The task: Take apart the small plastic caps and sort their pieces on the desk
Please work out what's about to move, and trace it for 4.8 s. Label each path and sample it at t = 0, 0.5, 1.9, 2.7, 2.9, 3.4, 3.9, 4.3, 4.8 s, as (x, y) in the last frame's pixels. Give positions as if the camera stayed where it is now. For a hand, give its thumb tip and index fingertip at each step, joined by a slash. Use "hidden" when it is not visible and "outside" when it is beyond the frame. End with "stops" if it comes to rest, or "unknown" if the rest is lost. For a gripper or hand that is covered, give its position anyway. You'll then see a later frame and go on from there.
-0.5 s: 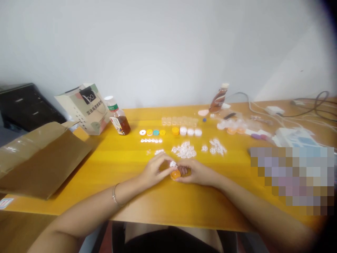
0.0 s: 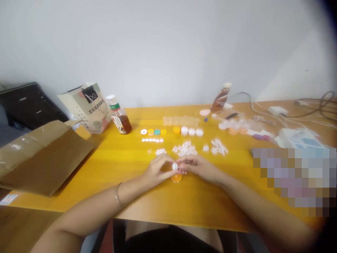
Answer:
small white plastic insert: (175, 167) (177, 165) (177, 162) (173, 157) (174, 158) stops
left hand: (178, 173)/(174, 164) (178, 171)/(180, 161) (172, 165)/(177, 161) (169, 159)/(175, 156) (170, 160)/(175, 157) (169, 164)/(177, 159) (173, 157)/(174, 160) (173, 159)/(173, 164) (174, 158)/(172, 163)
right hand: (180, 167)/(176, 166) (179, 164)/(177, 163) (179, 160)/(175, 160) (193, 149)/(191, 149) (191, 148)/(189, 148) (175, 164)/(178, 161) (178, 164)/(178, 161) (179, 160)/(179, 162) (181, 157)/(180, 161)

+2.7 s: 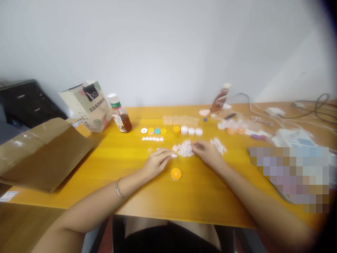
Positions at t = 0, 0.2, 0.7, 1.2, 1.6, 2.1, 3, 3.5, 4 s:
small white plastic insert: (173, 155) (174, 156) (178, 156) (177, 157) (177, 159) (176, 157) (177, 162) (172, 158) (175, 157)
left hand: (169, 157)/(175, 154) (170, 158)/(175, 155) (170, 162)/(177, 157) (173, 156)/(173, 158) (173, 158)/(173, 162) (174, 156)/(172, 161) (176, 159)/(173, 164) (173, 156)/(171, 162) (175, 156)/(173, 161)
right hand: (192, 147)/(191, 148) (191, 147)/(189, 147) (175, 162)/(178, 159) (178, 162)/(178, 159) (179, 158)/(179, 160) (181, 155)/(180, 159) (183, 163)/(188, 168) (189, 152)/(195, 159) (183, 148)/(182, 149)

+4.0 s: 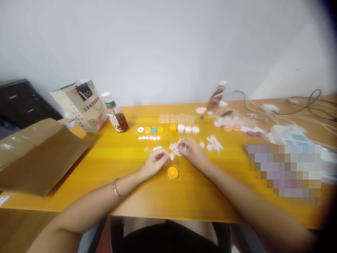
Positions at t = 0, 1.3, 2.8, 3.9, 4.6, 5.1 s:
orange plastic cap: (173, 172) (173, 172) hidden (188, 128) stops
left hand: (171, 155)/(170, 160) (173, 185)/(175, 168) (173, 180)/(177, 163) (173, 178)/(176, 168) (173, 176)/(179, 167) (173, 173)/(174, 171)
right hand: (179, 146)/(179, 148) (208, 140)/(207, 143) unknown

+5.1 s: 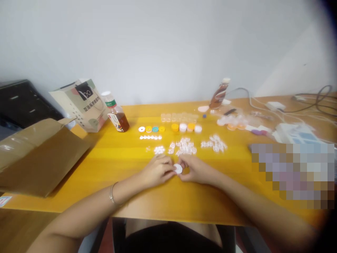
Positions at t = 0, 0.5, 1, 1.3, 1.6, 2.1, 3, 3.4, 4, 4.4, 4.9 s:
left hand: (175, 173)/(176, 171) (175, 170)/(175, 171) (158, 146)/(159, 148) (160, 149)/(162, 150) (164, 152)/(167, 151) (177, 171)/(176, 168) (177, 169)/(176, 169) (173, 162)/(173, 162) (159, 150)/(159, 149) (172, 169)/(173, 167) (171, 172)/(171, 172)

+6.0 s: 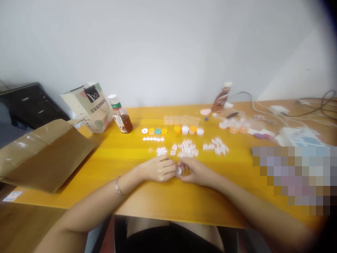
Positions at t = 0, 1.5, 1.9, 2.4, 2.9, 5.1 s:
white plastic disc: (179, 171) (176, 170) (176, 170) (176, 170) (177, 170) (157, 130)
left hand: (172, 172)/(172, 172) (155, 149)/(155, 149) (149, 150)/(149, 151) (148, 149)/(148, 150) (169, 167)/(171, 163) (174, 173)/(178, 173)

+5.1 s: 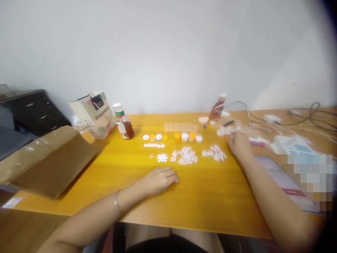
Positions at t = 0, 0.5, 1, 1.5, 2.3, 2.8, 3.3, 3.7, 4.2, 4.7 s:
orange cap with clear cover: hidden (190, 153) (178, 172) (178, 173) (177, 175) (177, 175) (178, 177) stops
left hand: (175, 179)/(178, 180) (146, 146)/(146, 147) (144, 148)/(143, 149) (178, 193)/(173, 177) (177, 185)/(173, 179) (177, 184)/(172, 180) (176, 188)/(175, 179) stops

